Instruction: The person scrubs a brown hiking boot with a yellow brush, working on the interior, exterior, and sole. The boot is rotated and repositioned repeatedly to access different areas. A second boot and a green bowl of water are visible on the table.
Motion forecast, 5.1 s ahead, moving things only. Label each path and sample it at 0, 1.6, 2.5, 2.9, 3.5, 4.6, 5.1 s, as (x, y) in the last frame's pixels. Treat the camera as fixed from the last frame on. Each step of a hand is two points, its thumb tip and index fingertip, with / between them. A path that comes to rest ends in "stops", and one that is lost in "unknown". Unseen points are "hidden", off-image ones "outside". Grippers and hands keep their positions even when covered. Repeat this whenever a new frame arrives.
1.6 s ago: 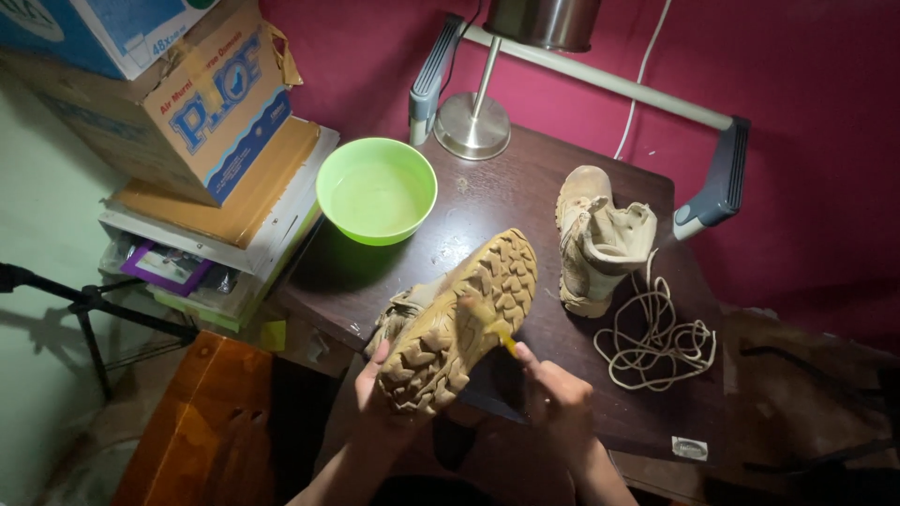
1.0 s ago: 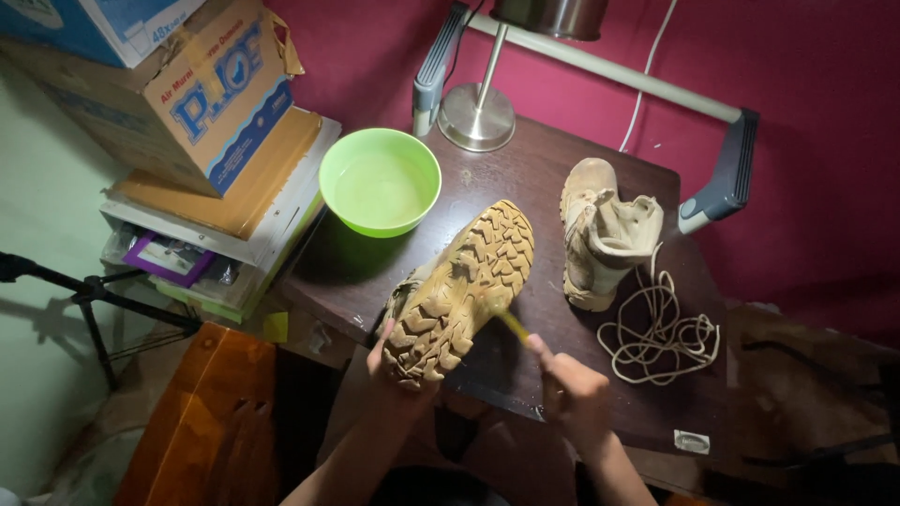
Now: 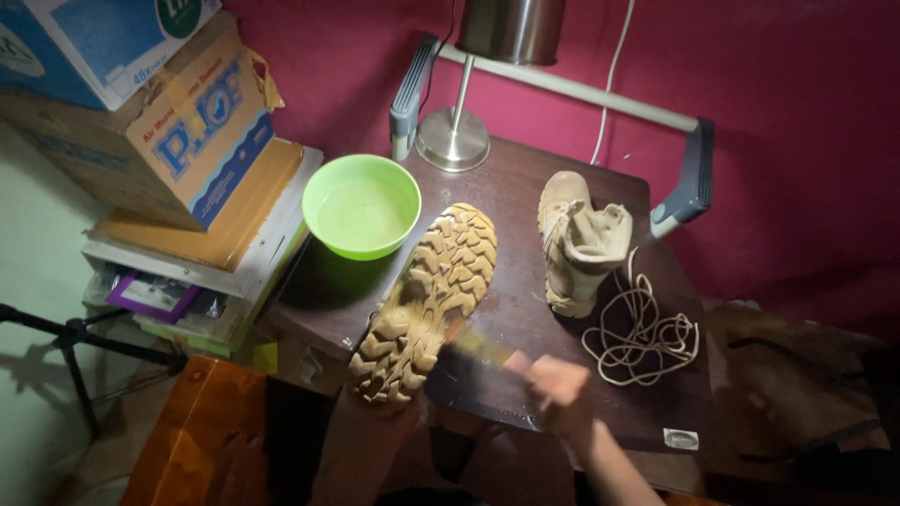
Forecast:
brown hiking boot: (425, 305) (407, 345) (425, 343) (438, 338) (440, 324) (444, 341) (449, 346)
yellow brush: (489, 351) (518, 340) (509, 313) (527, 302) (528, 328) (484, 339) (485, 374)
left hand: (418, 396)/(410, 367) (385, 466)/(374, 409) (390, 361)/(390, 352) (409, 377)/(396, 347) (440, 400)/(435, 381) (466, 431)/(480, 402) (452, 452)/(461, 407)
right hand: (527, 368)/(513, 351) (546, 356)/(521, 328) (548, 366)/(528, 328) (553, 365)/(539, 327) (553, 389)/(547, 353) (537, 373)/(497, 346) (546, 397)/(507, 366)

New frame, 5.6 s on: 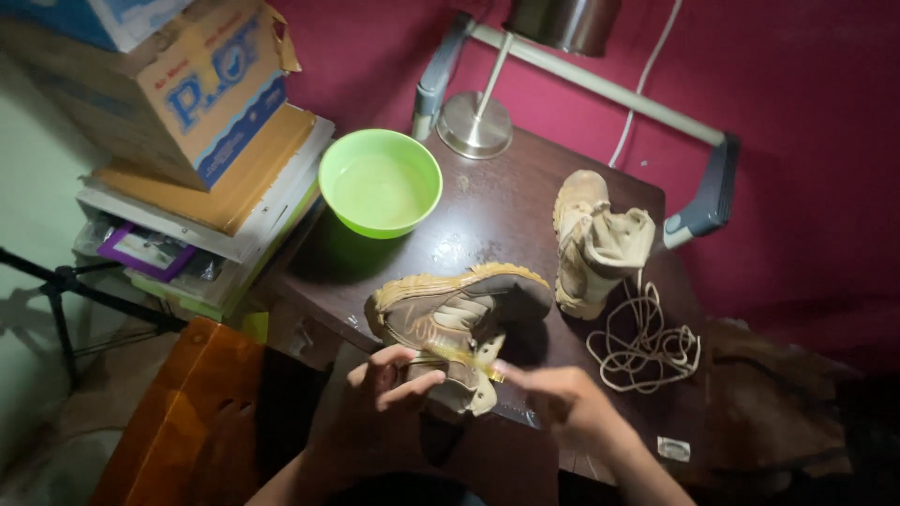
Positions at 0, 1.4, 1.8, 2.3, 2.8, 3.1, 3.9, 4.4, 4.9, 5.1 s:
brown hiking boot: (457, 326) (449, 310) (449, 307) (448, 299) (448, 299) (446, 301) (445, 303) (451, 297) (487, 269) (485, 267)
yellow brush: (475, 363) (495, 286) (466, 339) (501, 285) (472, 333) (478, 328) (506, 333) (552, 308) (575, 353) (583, 314)
left hand: (437, 404)/(441, 376) (425, 358)/(387, 361) (424, 354)/(374, 355) (422, 350)/(367, 345) (412, 343)/(373, 329) (405, 330)/(372, 323) (403, 327)/(372, 322) (416, 315)/(390, 308) (471, 345)/(475, 339) (459, 347)/(457, 344)
right hand: (529, 386)/(504, 354) (516, 317)/(522, 339) (494, 347)/(504, 368) (516, 318)/(517, 335) (507, 346)/(505, 352) (509, 350)/(504, 355) (528, 356)/(529, 369) (565, 338)/(568, 350) (607, 380)/(593, 399) (603, 361)/(589, 372)

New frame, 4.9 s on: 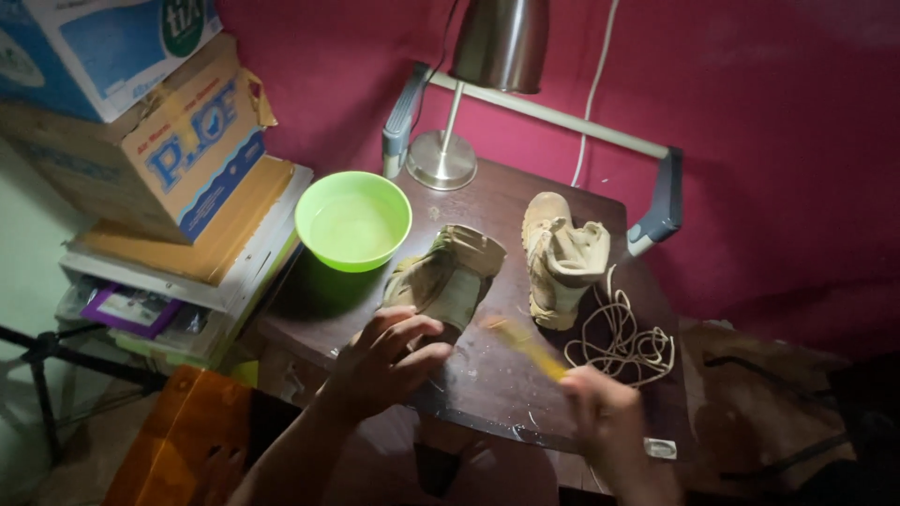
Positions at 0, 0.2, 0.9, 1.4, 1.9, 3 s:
brown hiking boot: (444, 284) (442, 282) (452, 314) (450, 366) (418, 371) (413, 355)
yellow brush: (540, 357) (544, 319) (504, 366) (516, 367) (490, 342) (465, 366)
left hand: (437, 356)/(438, 349) (425, 359)/(423, 356) (449, 343)/(430, 321) (419, 387)/(371, 326) (376, 404)/(354, 334) (350, 362)/(339, 347)
right hand: (570, 378)/(561, 399) (565, 361)/(556, 374) (533, 390)/(522, 401) (538, 389)/(535, 409) (511, 387)/(504, 397) (495, 399)/(480, 405)

